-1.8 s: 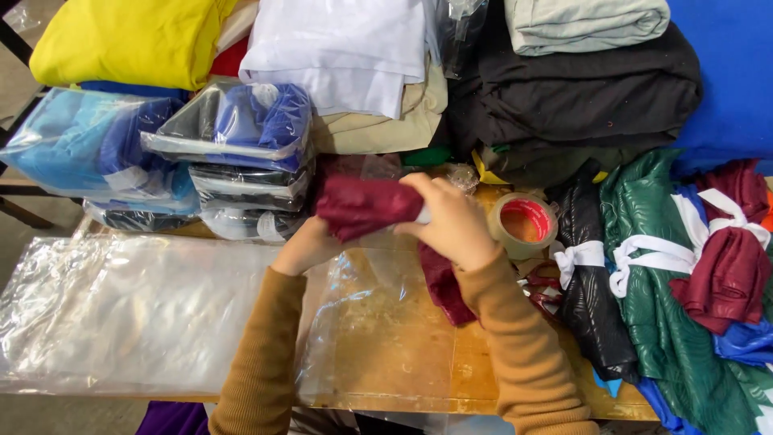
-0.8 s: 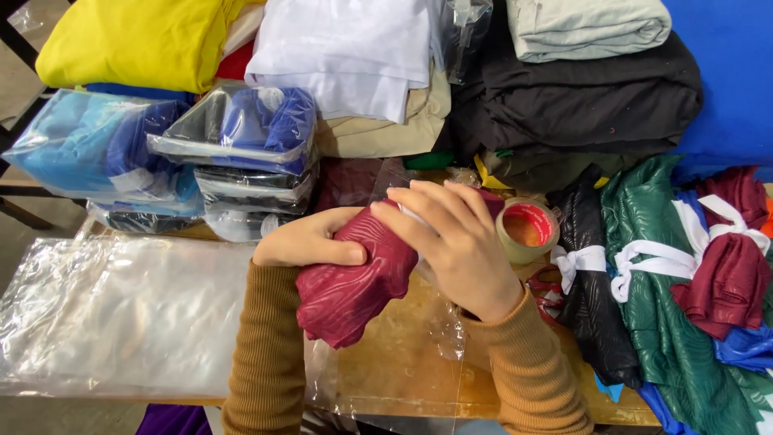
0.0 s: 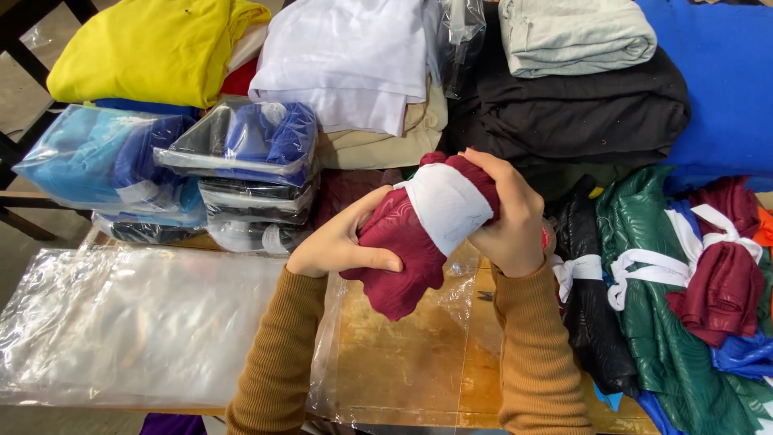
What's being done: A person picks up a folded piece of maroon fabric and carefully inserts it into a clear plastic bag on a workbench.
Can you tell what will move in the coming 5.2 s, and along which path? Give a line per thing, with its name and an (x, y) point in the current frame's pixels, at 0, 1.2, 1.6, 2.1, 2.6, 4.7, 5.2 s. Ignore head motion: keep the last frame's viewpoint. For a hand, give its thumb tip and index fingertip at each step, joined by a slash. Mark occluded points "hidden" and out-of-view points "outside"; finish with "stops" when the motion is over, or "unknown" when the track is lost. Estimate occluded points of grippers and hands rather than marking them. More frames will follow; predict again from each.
maroon fabric bundle with white band: (423, 227) (426, 215) (472, 185) (494, 177) (449, 226) hidden hidden
clear plastic bag: (393, 332) (393, 332) (393, 332) (396, 282) (433, 311) hidden (204, 287)
left hand: (408, 268)/(419, 204) (417, 298)/(409, 201) (389, 199)/(370, 163) (353, 178)/(342, 169) (440, 253)/(417, 204) unknown
right hand: (443, 196)/(465, 156) (439, 251)/(463, 181) (442, 244)/(487, 141) (443, 245)/(505, 133) (456, 262)/(478, 164) unknown

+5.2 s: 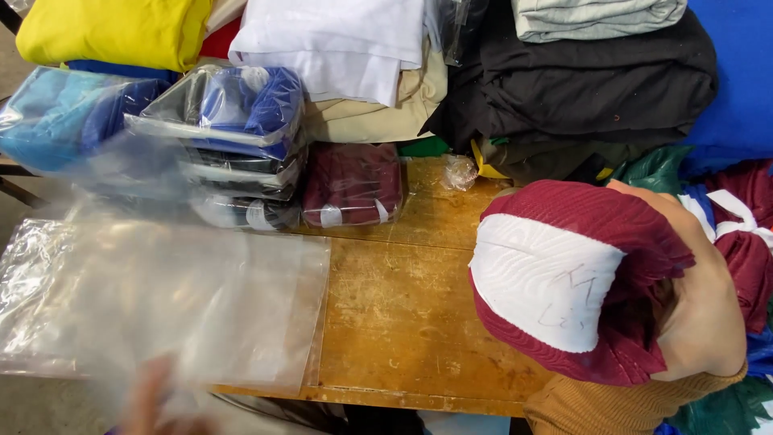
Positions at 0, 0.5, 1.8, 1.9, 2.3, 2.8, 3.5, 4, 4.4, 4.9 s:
maroon fabric bundle with white band: hidden (553, 257) (437, 257) (413, 276) (384, 294) (381, 303) (369, 308) stops
clear plastic bag: (151, 278) (195, 296) (192, 302) (192, 302) (183, 304) (185, 299) (186, 296) (188, 292) (193, 288) (195, 288)
left hand: (238, 367)/(250, 310) (364, 284)/(351, 275) (355, 281)/(352, 294) (351, 278)/(352, 291) (334, 276)/(336, 283) (354, 287)/(348, 297) (348, 293)/(347, 289) (355, 296)/(357, 266) (359, 244)/(360, 230) (360, 246)/(359, 242)

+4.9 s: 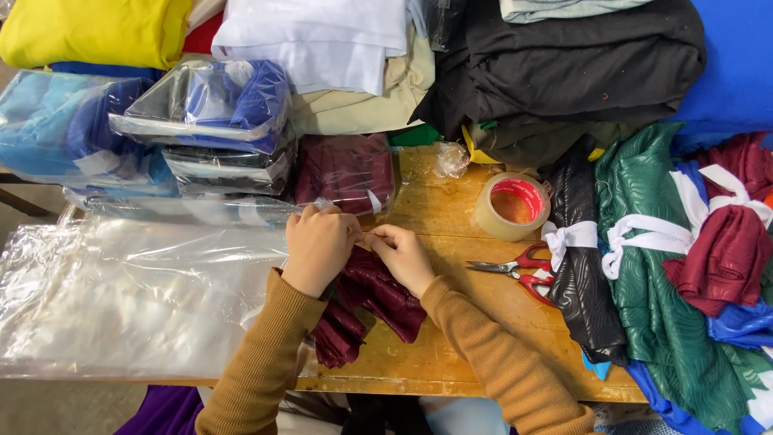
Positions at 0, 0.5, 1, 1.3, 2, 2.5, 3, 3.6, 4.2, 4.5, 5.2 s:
maroon fabric bundle with white band: (362, 302) (362, 302) (362, 302) (362, 302) (351, 302) (351, 288) (321, 279) (305, 279) (330, 267) (331, 279) (312, 286)
clear plastic bag: (187, 284) (190, 282) (179, 281) (178, 282) (178, 281) (178, 284) (173, 283) (164, 290) (165, 288) (167, 294) (161, 302)
left hand: (353, 237)/(351, 233) (355, 239)/(353, 235) (358, 241)/(354, 237) (358, 241)/(353, 238) (358, 228)/(351, 230) (356, 263)/(364, 219) (326, 245)/(353, 208) (317, 338)/(350, 260) (310, 310)/(344, 259) (316, 326)/(346, 261) (323, 336)/(334, 282)
right hand: (368, 236)/(361, 236) (420, 210)/(422, 212) (446, 162)/(452, 159) (446, 183)/(451, 178) (314, 350)/(362, 250) (358, 300)/(370, 246) (333, 295)/(334, 257) (328, 293)/(330, 248) (367, 267)/(386, 248) (357, 280)/(376, 267) (341, 291)/(368, 277)

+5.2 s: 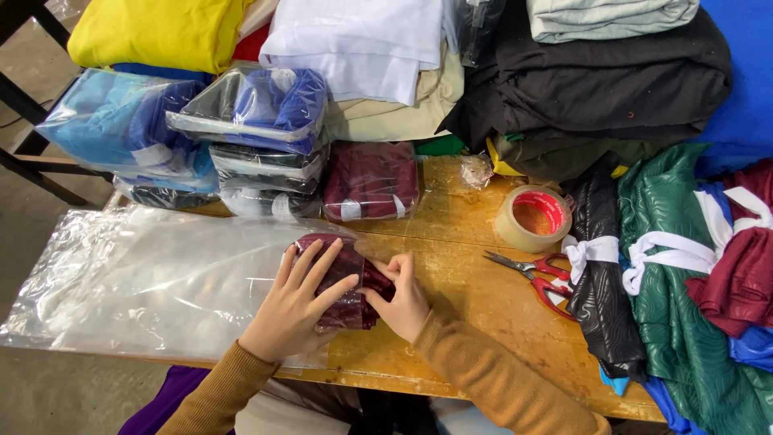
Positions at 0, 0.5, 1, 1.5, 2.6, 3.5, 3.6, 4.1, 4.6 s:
maroon fabric bundle with white band: (335, 282) (323, 280) (320, 287) (313, 293) (373, 288) (421, 254) (425, 244) (344, 268) (308, 298)
clear plastic bag: (199, 284) (197, 294) (204, 298) (203, 300) (353, 290) (420, 215) (422, 210) (364, 237) (349, 303)
left hand: (342, 330)/(358, 276) (341, 309)/(374, 292) (345, 334)/(370, 245) (358, 332)/(387, 271) (297, 313)/(298, 306) (261, 195)/(307, 125) (366, 226)/(333, 140) (312, 221)/(315, 218) (431, 374)/(405, 319)
right hand: (361, 288)/(389, 276) (365, 289)/(350, 240) (358, 288)/(345, 265) (350, 317)/(348, 277) (439, 237)/(400, 228) (487, 172)/(470, 172) (484, 169)/(465, 168) (462, 177)/(449, 168) (481, 220)/(484, 209)

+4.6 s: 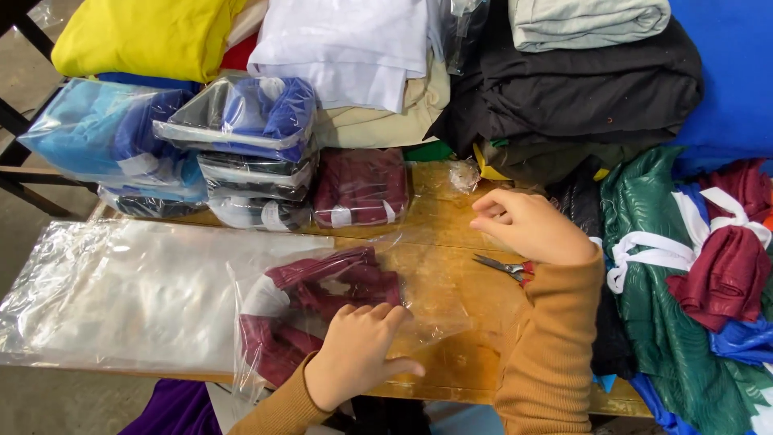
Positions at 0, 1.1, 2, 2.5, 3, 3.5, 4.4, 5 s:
maroon fabric bundle with white band: (308, 308) (308, 308) (309, 292) (349, 290) (362, 297) (370, 305) (393, 310) (389, 308)
clear plastic bag: (344, 308) (336, 300) (358, 298) (381, 301) (386, 307) (391, 311) stops
left hand: (427, 376)/(400, 322) (424, 276)/(428, 275) (271, 259)/(267, 234) (296, 273)/(292, 244) (297, 271)/(294, 246) (295, 275)/(296, 252) (297, 278)/(299, 255) (298, 279)/(300, 257)
right hand: (472, 223)/(475, 213) (441, 271)/(426, 279) (370, 287)/(358, 257) (396, 283)/(401, 255) (395, 336)/(380, 320) (339, 340)/(345, 311) (423, 333)/(383, 319) (396, 356)/(389, 260)

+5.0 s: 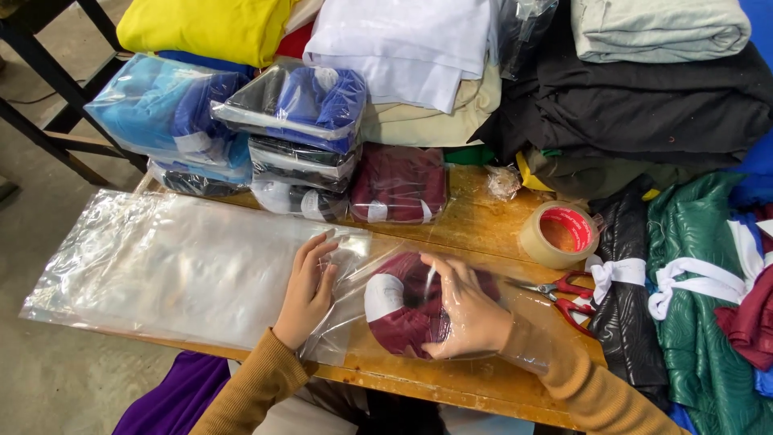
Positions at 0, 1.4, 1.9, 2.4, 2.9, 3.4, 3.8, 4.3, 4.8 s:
maroon fabric bundle with white band: (420, 304) (395, 316) (396, 316) (391, 318) (391, 317) (386, 313) (366, 308) (347, 308) (341, 309)
clear plastic bag: (429, 308) (437, 322) (437, 323) (434, 327) (434, 322) (430, 319) (419, 318) (404, 319) (403, 327)
left hand: (333, 266)/(336, 245) (391, 357)/(368, 278) (387, 364)/(374, 280) (380, 358)/(373, 282) (378, 360)/(367, 278) (371, 356)/(365, 277) (386, 362)/(385, 269) (293, 257)/(304, 262) (313, 254)/(327, 258)
right hand: (424, 353)/(424, 256) (392, 357)/(381, 281) (384, 351)/(382, 277) (384, 353)/(382, 284) (383, 347)/(374, 280) (380, 346)/(371, 273) (365, 345)/(375, 286) (358, 349)/(359, 277) (349, 347)/(355, 283)

